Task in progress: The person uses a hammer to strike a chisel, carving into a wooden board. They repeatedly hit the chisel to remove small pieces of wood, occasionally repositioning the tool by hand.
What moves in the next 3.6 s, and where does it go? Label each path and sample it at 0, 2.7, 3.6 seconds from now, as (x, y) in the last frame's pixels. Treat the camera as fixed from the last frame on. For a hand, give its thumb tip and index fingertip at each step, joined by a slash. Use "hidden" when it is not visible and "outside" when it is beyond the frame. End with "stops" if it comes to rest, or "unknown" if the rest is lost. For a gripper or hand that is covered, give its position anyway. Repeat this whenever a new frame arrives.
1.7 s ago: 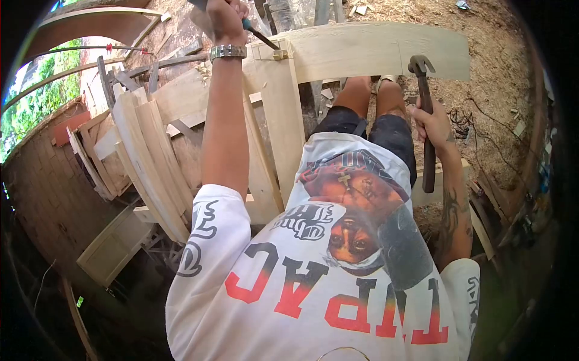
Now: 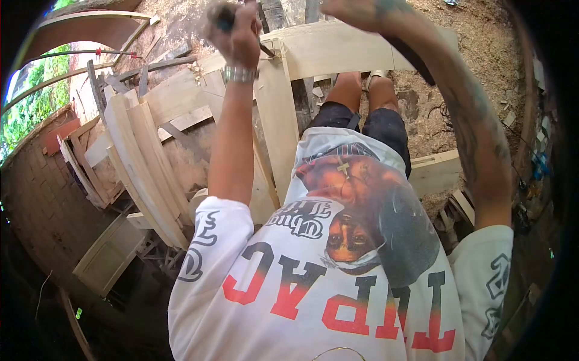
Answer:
claw hammer with dark handle: (403, 50) hidden (428, 93)
chisel with blue and black handle: (242, 31) hidden (226, 37)

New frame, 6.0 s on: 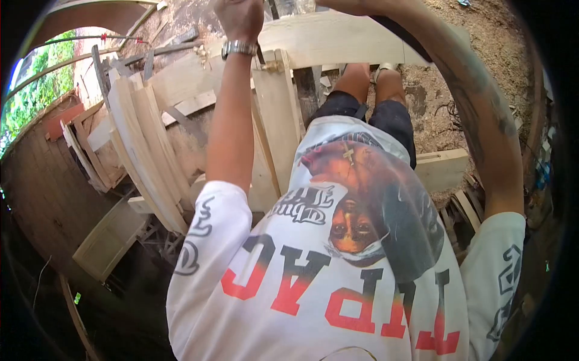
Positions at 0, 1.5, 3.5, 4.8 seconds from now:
claw hammer with dark handle: (394, 29) (440, 120) (397, 21) (428, 87)
chisel with blue and black handle: (250, 32) (249, 3) (261, 12) (221, 23)
left hand: outside outside outside outside/(206, 3)
right hand: outside (426, 116)/(432, 116) outside (414, 97)/(420, 92)

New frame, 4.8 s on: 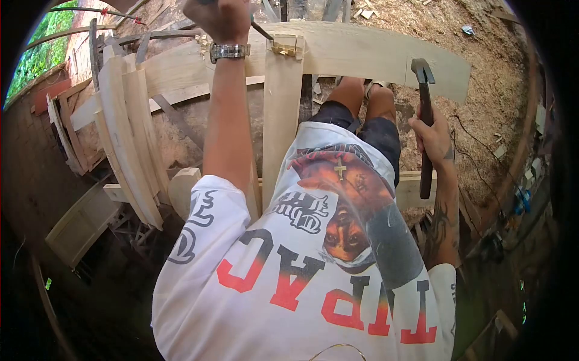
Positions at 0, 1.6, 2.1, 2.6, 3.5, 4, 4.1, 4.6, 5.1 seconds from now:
claw hammer with dark handle: (426, 113) hidden hidden (403, 48) (435, 74) outside (327, 5) (330, 35) (426, 169)
chisel with blue and black handle: (240, 15) hidden hidden (265, 33) (257, 29) outside (267, 1) (242, 36) (260, 70)

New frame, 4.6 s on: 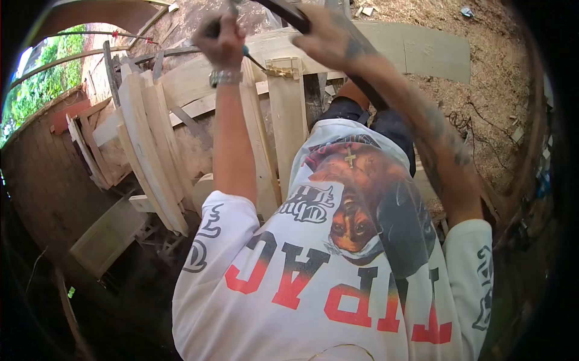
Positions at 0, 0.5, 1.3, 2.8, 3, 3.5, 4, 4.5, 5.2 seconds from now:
claw hammer with dark handle: (312, 32) (437, 154) (440, 185) (373, 177) (303, 82) (416, 145) (402, 133) (287, 84) (421, 134)
chisel with blue and black handle: (237, 45) (263, 75) (245, 63) (251, 60) (247, 64) (238, 72) (247, 76) stops
left hand: (228, 10)/(228, 26) (279, 74)/(267, 83) (260, 51)/(255, 62) (263, 37)/(263, 52) (266, 38)/(260, 52) (213, 44)/(220, 63) (231, 49)/(236, 67) (247, 46)/(251, 49) (219, 50)/(228, 67)
right hand: (301, 28)/(307, 19) (426, 144)/(432, 145) (433, 177)/(436, 180) (342, 99)/(375, 75) (325, 90)/(323, 78) (405, 152)/(412, 143) (389, 141)/(398, 129) (308, 87)/(301, 73) (412, 140)/(418, 122)

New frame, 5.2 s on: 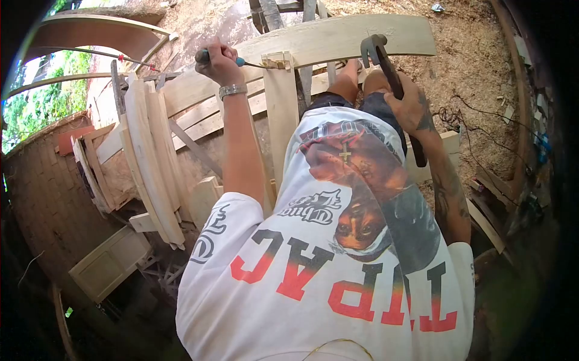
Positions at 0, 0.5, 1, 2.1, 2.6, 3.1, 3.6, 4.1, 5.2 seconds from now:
claw hammer with dark handle: (395, 88) (357, 67) (310, 13) (383, 78) (283, 47) (384, 82) (371, 78) (201, 7) (388, 102)
chisel with blue and black handle: (233, 60) (237, 60) (240, 50) (241, 58) (235, 57) (230, 57) (245, 59) (241, 55) (246, 63)
left hand: (215, 38)/(221, 51) (219, 38)/(225, 49) (237, 27)/(241, 35) (230, 33)/(230, 48) (257, 37)/(256, 44) (211, 34)/(212, 50) (232, 35)/(233, 52) (247, 37)/(251, 48) (231, 41)/(232, 56)
right hand: (388, 93)/(391, 79) (351, 75)/(355, 64) outside (374, 84)/(379, 80) (297, 52)/(295, 44) (381, 89)/(385, 80) (369, 86)/(372, 74) (257, 16)/(257, 2) (383, 109)/(388, 102)

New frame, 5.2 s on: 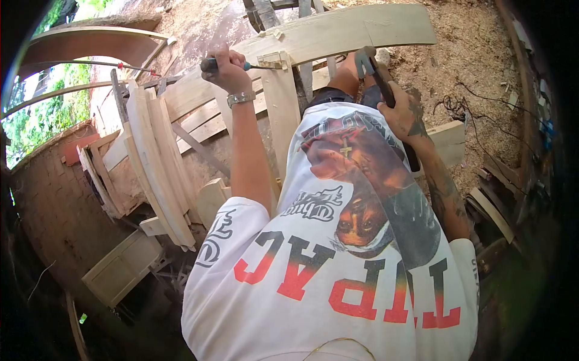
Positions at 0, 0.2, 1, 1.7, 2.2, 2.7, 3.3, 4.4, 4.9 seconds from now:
claw hammer with dark handle: (387, 95) (380, 93) (293, 52) (396, 92) (314, 4) (288, 50) (394, 92) (364, 72) (353, 61)
chisel with blue and black handle: (241, 66) (244, 62) (244, 63) (245, 64) (244, 55) (239, 52) (242, 61) (247, 65) (246, 59)
left hand: (223, 45)/(226, 60) (229, 40)/(231, 54) (240, 33)/(243, 31) (227, 42)/(229, 57) (239, 34)/(245, 47) (230, 35)/(232, 41) (234, 39)/(232, 53) (236, 42)/(237, 60) (239, 37)/(238, 53)
right hand: (382, 102)/(388, 95) (376, 99)/(380, 92) (316, 69)/(313, 58) (391, 99)/(392, 86) outside (314, 67)/(315, 53) (388, 98)/(393, 88) (363, 85)/(366, 72) (354, 75)/(355, 60)

